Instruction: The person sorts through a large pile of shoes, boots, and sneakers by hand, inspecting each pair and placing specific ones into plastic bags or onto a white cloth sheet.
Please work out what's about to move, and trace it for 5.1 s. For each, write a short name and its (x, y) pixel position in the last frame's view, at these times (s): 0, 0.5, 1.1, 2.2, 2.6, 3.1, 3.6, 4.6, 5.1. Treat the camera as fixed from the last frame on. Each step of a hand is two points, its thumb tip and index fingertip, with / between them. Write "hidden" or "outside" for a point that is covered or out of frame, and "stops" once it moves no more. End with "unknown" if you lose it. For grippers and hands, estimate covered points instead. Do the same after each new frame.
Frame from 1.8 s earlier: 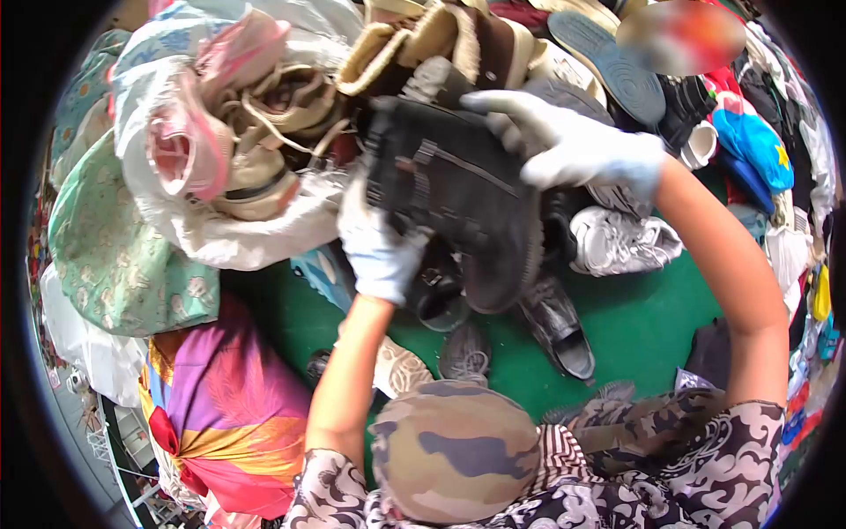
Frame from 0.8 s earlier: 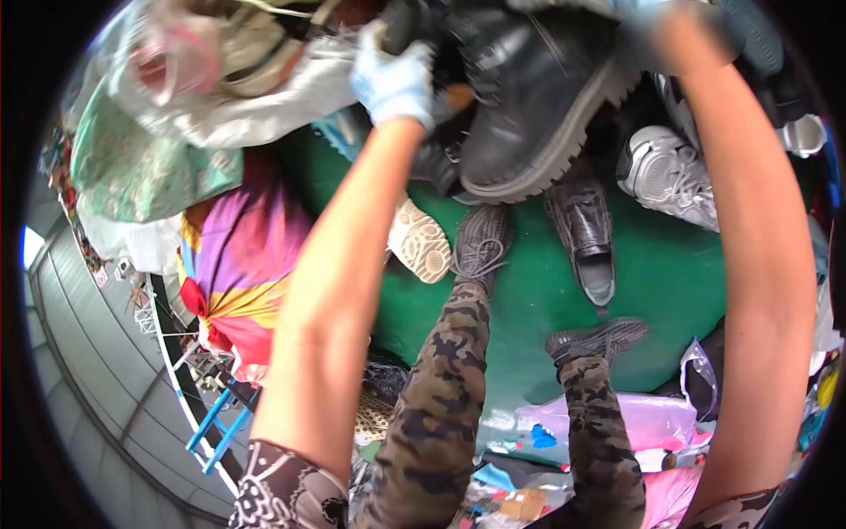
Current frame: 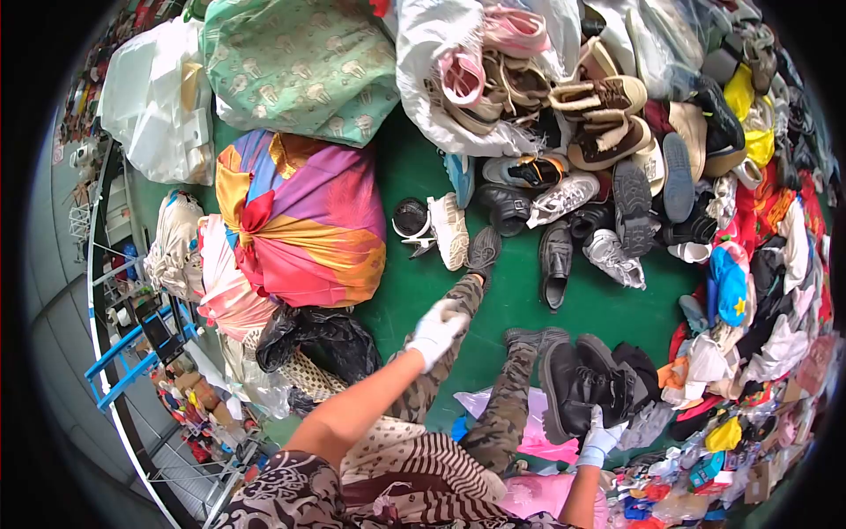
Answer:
pair of black lace-up boots: (586, 386) (579, 368) (618, 317) (534, 104) (545, 233) outside outside outside outside
white woven sack with blue print: (476, 73) (476, 73) (488, 10) outside outside outside (519, 11) (524, 20) (501, 48)
left hand: (466, 318)/(457, 303) (374, 235)/(358, 226) (483, 68)/(464, 39) outside unknown
right hand: (594, 408)/(625, 401) (591, 392)/(609, 390) (627, 345)/(640, 353) (520, 145)/(553, 160) (484, 331)/(552, 348) outside outside outside (535, 153)/(536, 163)

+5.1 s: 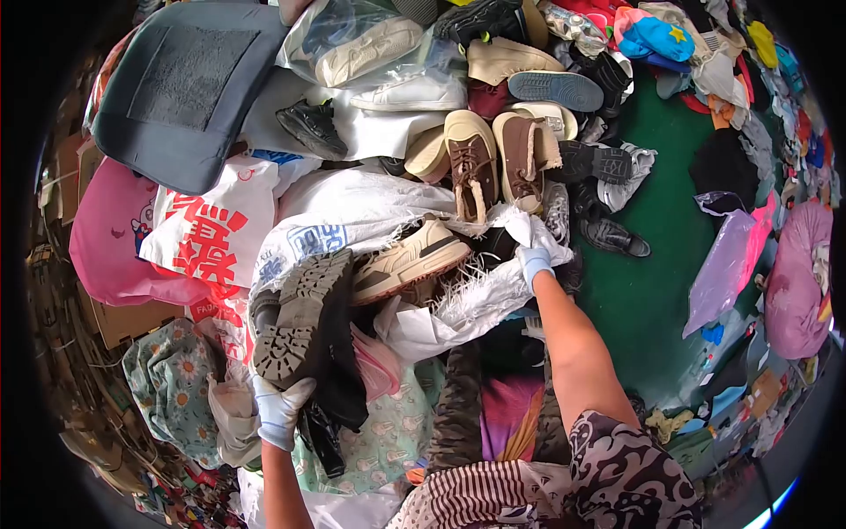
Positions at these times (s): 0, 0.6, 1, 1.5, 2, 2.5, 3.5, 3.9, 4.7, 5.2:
pair of black lace-up boots: (312, 341) (360, 458) (401, 433) (386, 423) (378, 336) (406, 470) (441, 428) (672, 506) hidden hidden
white woven sack with blue print: (397, 251) (415, 369) (444, 378) (433, 403) (449, 377) (371, 436) (481, 411) (647, 502) (690, 438) (611, 420)
left hand: (314, 384)/(274, 344) (311, 505)/(310, 495) (311, 466)/(303, 446) (260, 420)/(278, 398) (321, 372)/(279, 352) (229, 475)/(240, 459) (313, 424)/(293, 397) unknown
right hand: (516, 250)/(522, 245) (572, 510)/(568, 493) (600, 476)/(605, 465) (639, 417)/(653, 396) (584, 400)/(600, 368) (615, 442)/(623, 416) (541, 470)/(549, 452) (680, 475)/(676, 460) (592, 512)/(605, 499) (576, 500)/(579, 495)

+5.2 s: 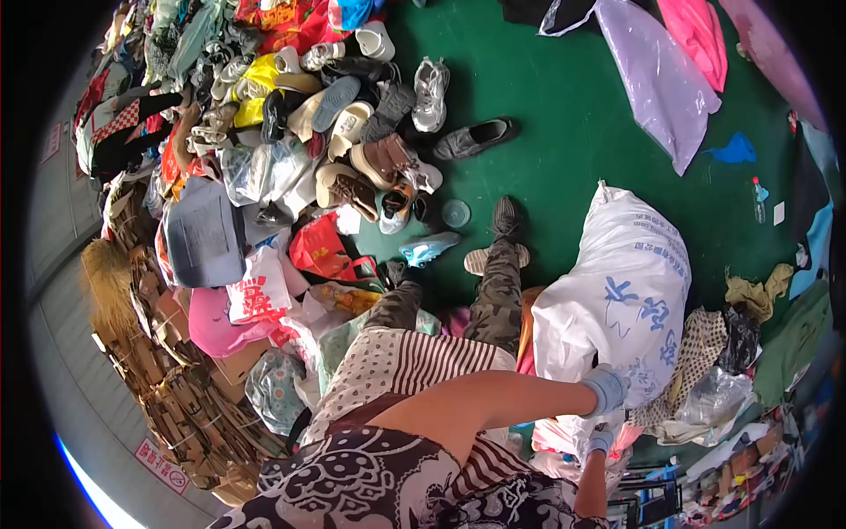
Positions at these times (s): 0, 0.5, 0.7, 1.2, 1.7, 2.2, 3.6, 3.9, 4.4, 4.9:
white woven sack with blue print: (615, 311) (605, 286) (592, 288) (465, 305) (465, 305) (465, 305) hidden hidden hidden hidden
turquoise sneaker: (430, 247) (430, 247) (430, 247) (430, 247) (421, 244) (402, 191) stops
white lace-up sneaker: (492, 259) (492, 259) (492, 259) (492, 259) (492, 259) (482, 256) (361, 195) (345, 164) (337, 88) (343, 81)
left hand: (616, 400)/(619, 389) (547, 320)/(545, 307) (429, 270)/(426, 265) (373, 302)/(379, 301) (397, 279)/(401, 278) (404, 273)/(408, 270) (310, 228)/(318, 228) (308, 201)/(314, 198) (292, 288)/(293, 283) (393, 290)/(388, 293)
right hand: (601, 420)/(609, 413) (637, 368)/(648, 362) (599, 289)/(608, 284) (422, 249)/(425, 239) (423, 247)/(416, 229) (469, 268)/(457, 245) (353, 193)/(348, 177) (319, 189)/(304, 191) (315, 138)/(292, 137) (321, 198)/(309, 194)

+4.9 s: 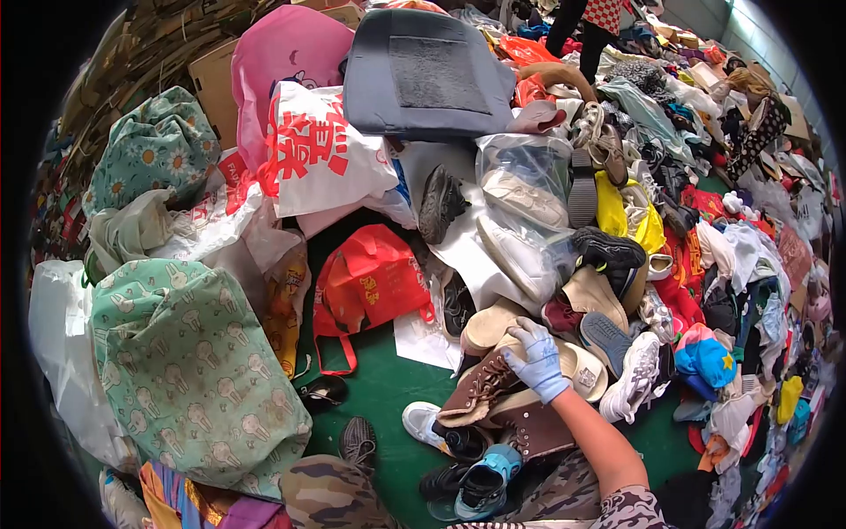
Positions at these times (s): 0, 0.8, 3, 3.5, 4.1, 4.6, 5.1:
white COCO garment bag: (476, 262) (525, 231) hidden hidden (493, 370) (498, 405) (645, 393)
left hand: (308, 404)/(301, 388) (308, 261)/(300, 223) unknown
right hand: (504, 353)/(513, 330) (586, 261)/(580, 243) unknown

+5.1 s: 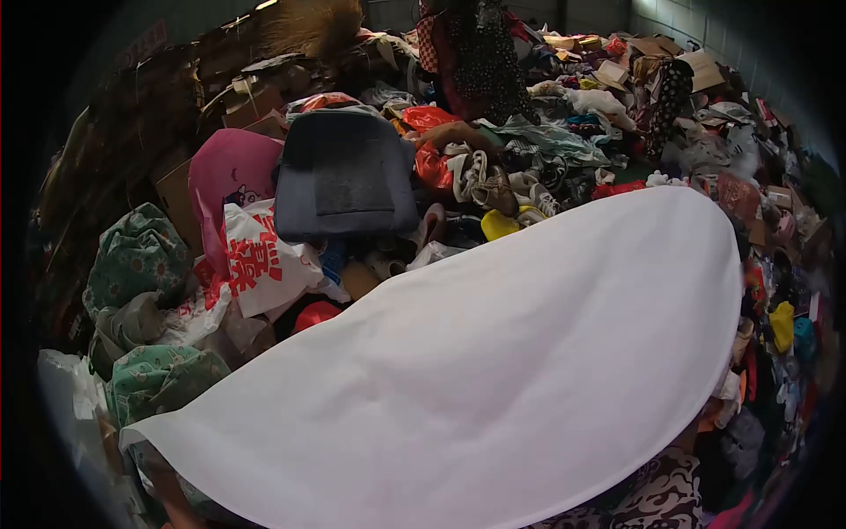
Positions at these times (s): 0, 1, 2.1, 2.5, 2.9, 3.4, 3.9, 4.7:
white COCO garment bag: (476, 377) (307, 328) (335, 341) (378, 350) (372, 352) (389, 356) (389, 356) (374, 321)
left hand: (141, 394)/(149, 383) (217, 357)/(224, 358) (311, 393)/(309, 387) (356, 399)/(353, 394) (367, 402)/(364, 398) (374, 398)/(372, 397) (380, 395)/(381, 395) (351, 409)/(351, 412)
right hand: (664, 185)/(656, 173) (431, 337)/(412, 303) (453, 320)/(444, 310) (496, 282)/(493, 275) (365, 387)/(357, 385) (392, 397)/(384, 392) (389, 394)/(382, 390) (354, 400)/(356, 397)

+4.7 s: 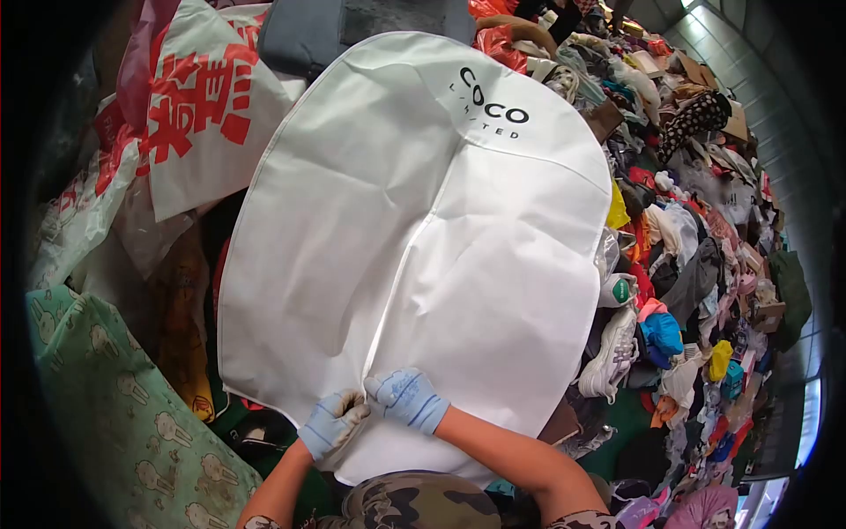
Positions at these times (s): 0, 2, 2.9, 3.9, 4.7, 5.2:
white COCO garment bag: (416, 251) (655, 340) (589, 511) (582, 491) (579, 486) (571, 481)
left hand: (366, 408)/(361, 410) (335, 239)/(307, 172) (594, 468)/(596, 468) (595, 464)/(597, 471) (594, 459)/(598, 462) (578, 458)/(578, 455)
right hand: (371, 394)/(375, 388) (720, 352)/(714, 355) outside (571, 500)/(578, 494) (576, 485)/(582, 484) (572, 483)/(577, 483)

